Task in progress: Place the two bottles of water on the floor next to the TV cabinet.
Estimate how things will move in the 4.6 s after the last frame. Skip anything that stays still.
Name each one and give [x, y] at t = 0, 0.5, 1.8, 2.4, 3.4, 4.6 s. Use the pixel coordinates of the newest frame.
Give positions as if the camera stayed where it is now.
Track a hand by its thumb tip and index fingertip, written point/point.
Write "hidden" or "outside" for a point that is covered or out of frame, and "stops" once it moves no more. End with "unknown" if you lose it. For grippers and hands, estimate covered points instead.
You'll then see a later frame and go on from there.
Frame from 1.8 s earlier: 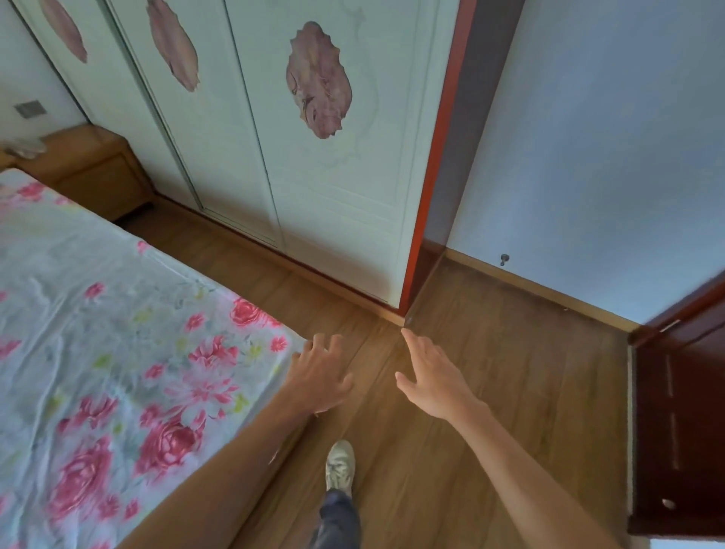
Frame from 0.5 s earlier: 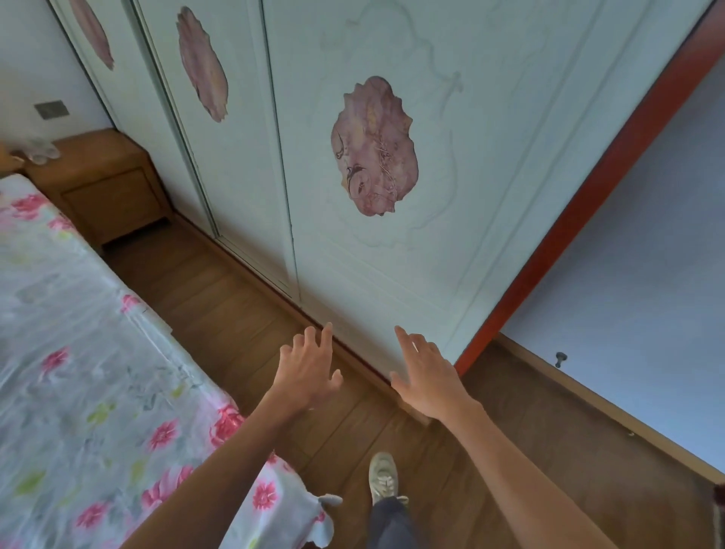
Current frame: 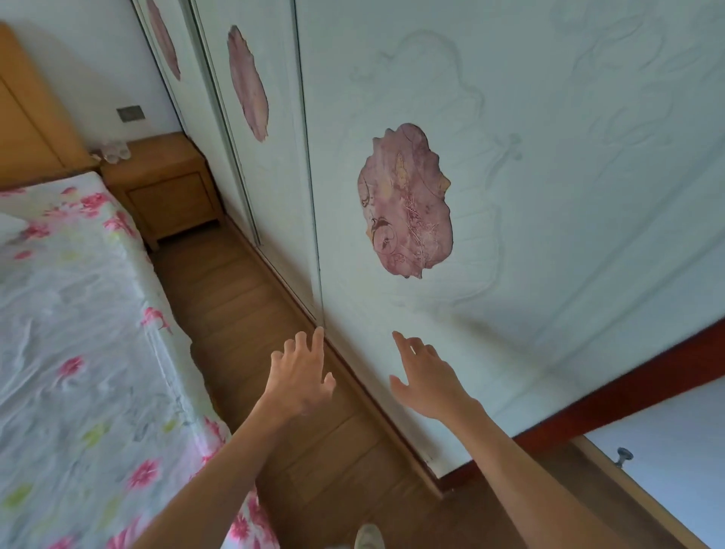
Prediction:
left hand: [337, 368]/[319, 323] [273, 326]/[247, 292] [162, 213]/[139, 200] [150, 174]/[127, 161] [127, 131]/[111, 121] [113, 106]/[99, 101]
right hand: [392, 371]/[397, 329] [312, 304]/[312, 270] [192, 199]/[189, 177] [177, 167]/[171, 148] [151, 127]/[150, 113] [133, 100]/[133, 92]

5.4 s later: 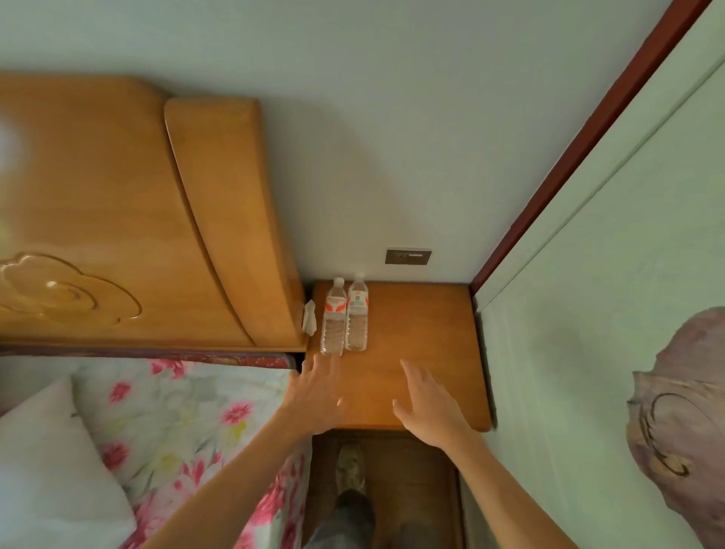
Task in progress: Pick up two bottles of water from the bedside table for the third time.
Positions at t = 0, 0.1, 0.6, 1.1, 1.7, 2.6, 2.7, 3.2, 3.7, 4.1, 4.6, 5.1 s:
clear water bottle with red and white label: [334, 318] [334, 318] [334, 318] [334, 318] [337, 310] [340, 292] [337, 290] [287, 307] [113, 487] outside hidden hidden
clear water bottle with red and white label: [357, 314] [357, 314] [357, 314] [357, 314] [362, 312] [372, 296] [371, 290] [333, 291] [182, 419] outside hidden hidden
left hand: [348, 394]/[339, 352] [346, 386]/[340, 345] [344, 347]/[335, 315] [349, 330]/[326, 301] [356, 313]/[325, 298] [361, 306]/[321, 276] [360, 304]/[319, 275] [322, 314]/[266, 288] [165, 496]/[53, 512] outside unknown
right hand: [388, 398]/[402, 354] [381, 392]/[395, 350] [368, 353]/[377, 324] [346, 323]/[364, 293] [346, 308]/[369, 298] [358, 299]/[371, 279] [356, 292]/[369, 270] [328, 305]/[328, 259] [189, 455]/[156, 400] outside unknown

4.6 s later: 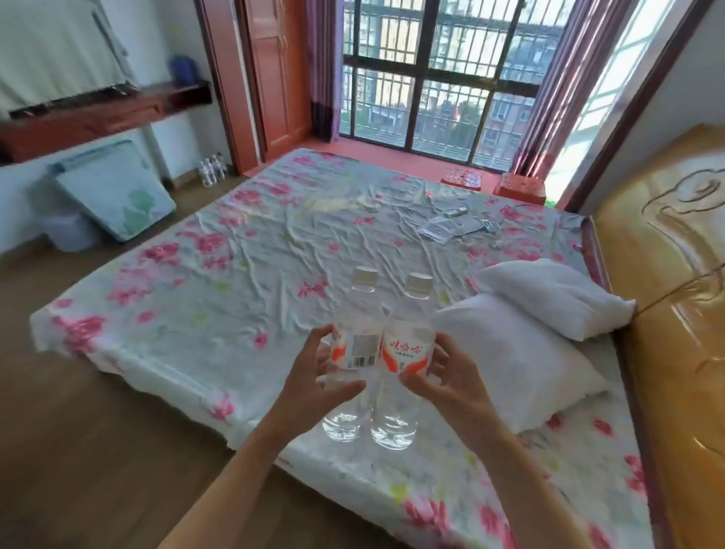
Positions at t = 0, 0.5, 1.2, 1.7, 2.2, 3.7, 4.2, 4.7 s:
clear water bottle with red and white label: [353, 353] [185, 323] [34, 287] outside outside outside outside outside
clear water bottle with red and white label: [404, 360] [235, 305] [107, 252] [25, 262] outside outside outside outside
left hand: [371, 385]/[348, 330] [189, 340]/[158, 299] [55, 285]/[11, 267] outside outside outside outside outside
right hand: [400, 375]/[410, 339] [221, 320]/[232, 286] [104, 257]/[92, 233] [20, 264]/[3, 240] outside outside outside outside

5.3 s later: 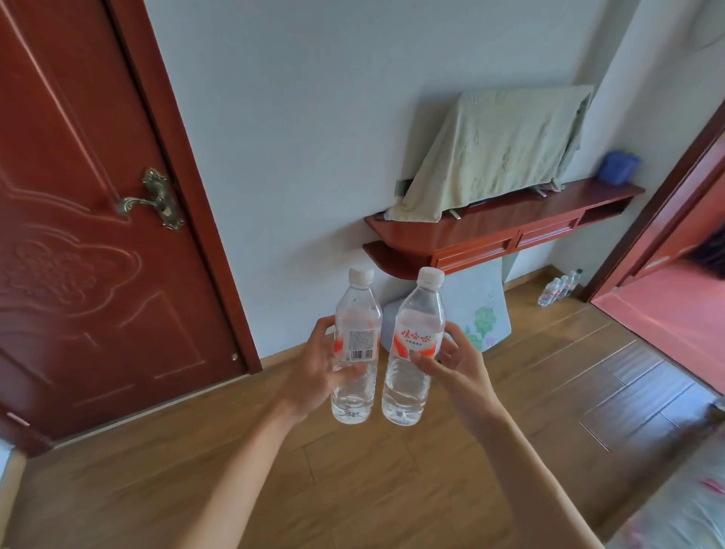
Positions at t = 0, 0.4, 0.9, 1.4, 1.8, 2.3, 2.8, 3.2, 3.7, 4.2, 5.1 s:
clear water bottle with red and white label: [356, 346] [421, 278] [491, 265] [559, 238] [596, 222] [641, 217] [681, 215] [697, 209] [703, 202] [699, 190] [679, 194]
clear water bottle with red and white label: [415, 346] [476, 282] [546, 272] [603, 252] [640, 233] [684, 228] outside outside outside outside [694, 195]
left hand: [372, 368]/[352, 324] [431, 296]/[420, 263] [495, 281]/[489, 250] [567, 250]/[559, 229] [605, 230]/[599, 214] [649, 224]/[643, 212] [686, 225]/[682, 208] [706, 215]/[698, 201] [706, 208]/[705, 198] [704, 195]/[699, 186] [689, 199]/[675, 190]
right hand: [413, 357]/[420, 325] [471, 285]/[482, 265] [546, 270]/[553, 263] [605, 246]/[616, 247] [641, 225]/[651, 231] [682, 226]/[697, 226] outside outside outside outside [699, 194]/[689, 192]

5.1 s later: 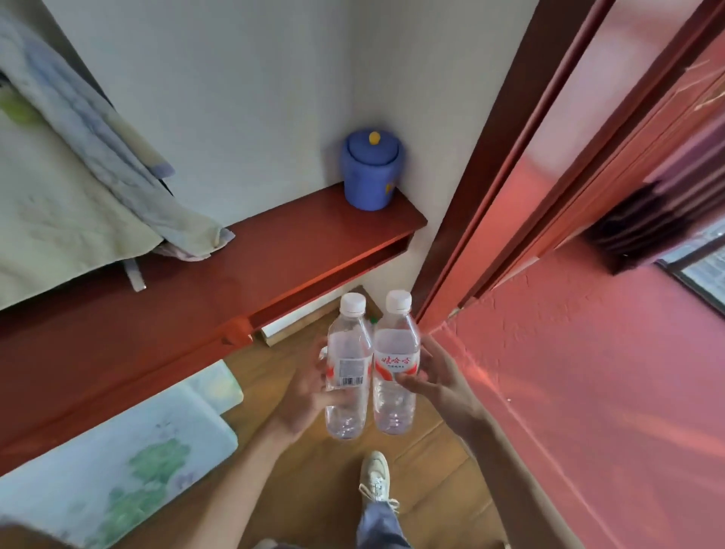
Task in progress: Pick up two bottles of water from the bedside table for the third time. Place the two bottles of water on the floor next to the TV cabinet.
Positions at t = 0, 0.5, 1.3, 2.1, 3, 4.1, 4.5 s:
clear water bottle with red and white label: [348, 367] [320, 402] [296, 407] [291, 380] stops
clear water bottle with red and white label: [395, 362] [355, 387] [320, 393] [307, 369] stops
left hand: [361, 395]/[352, 342] [339, 431]/[315, 382] [307, 425]/[293, 397] [302, 388]/[288, 374] [299, 383]/[286, 369] [302, 404]/[284, 394] [314, 428]/[296, 410]
right hand: [395, 373]/[400, 335] [359, 404]/[355, 370] [330, 411]/[317, 382] [313, 376]/[302, 356] [311, 369]/[300, 353] [325, 394]/[326, 380] [340, 423]/[334, 403]

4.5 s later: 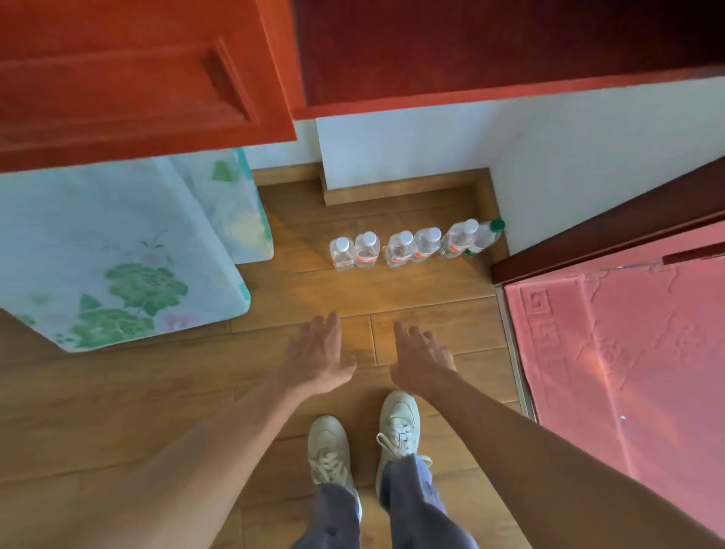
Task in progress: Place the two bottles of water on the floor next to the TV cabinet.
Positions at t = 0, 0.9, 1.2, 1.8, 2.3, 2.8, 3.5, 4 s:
left hand: [355, 353]/[335, 310] outside/[318, 423] [486, 526]/[404, 375] outside/[627, 394] outside/[614, 403] [599, 436]/[524, 363] [522, 320]/[485, 290] [489, 270]/[467, 248]
right hand: [398, 363]/[398, 326] outside/[506, 461] outside/[599, 434] outside outside [694, 401]/[663, 324] [565, 305]/[555, 260] [519, 267]/[511, 237]

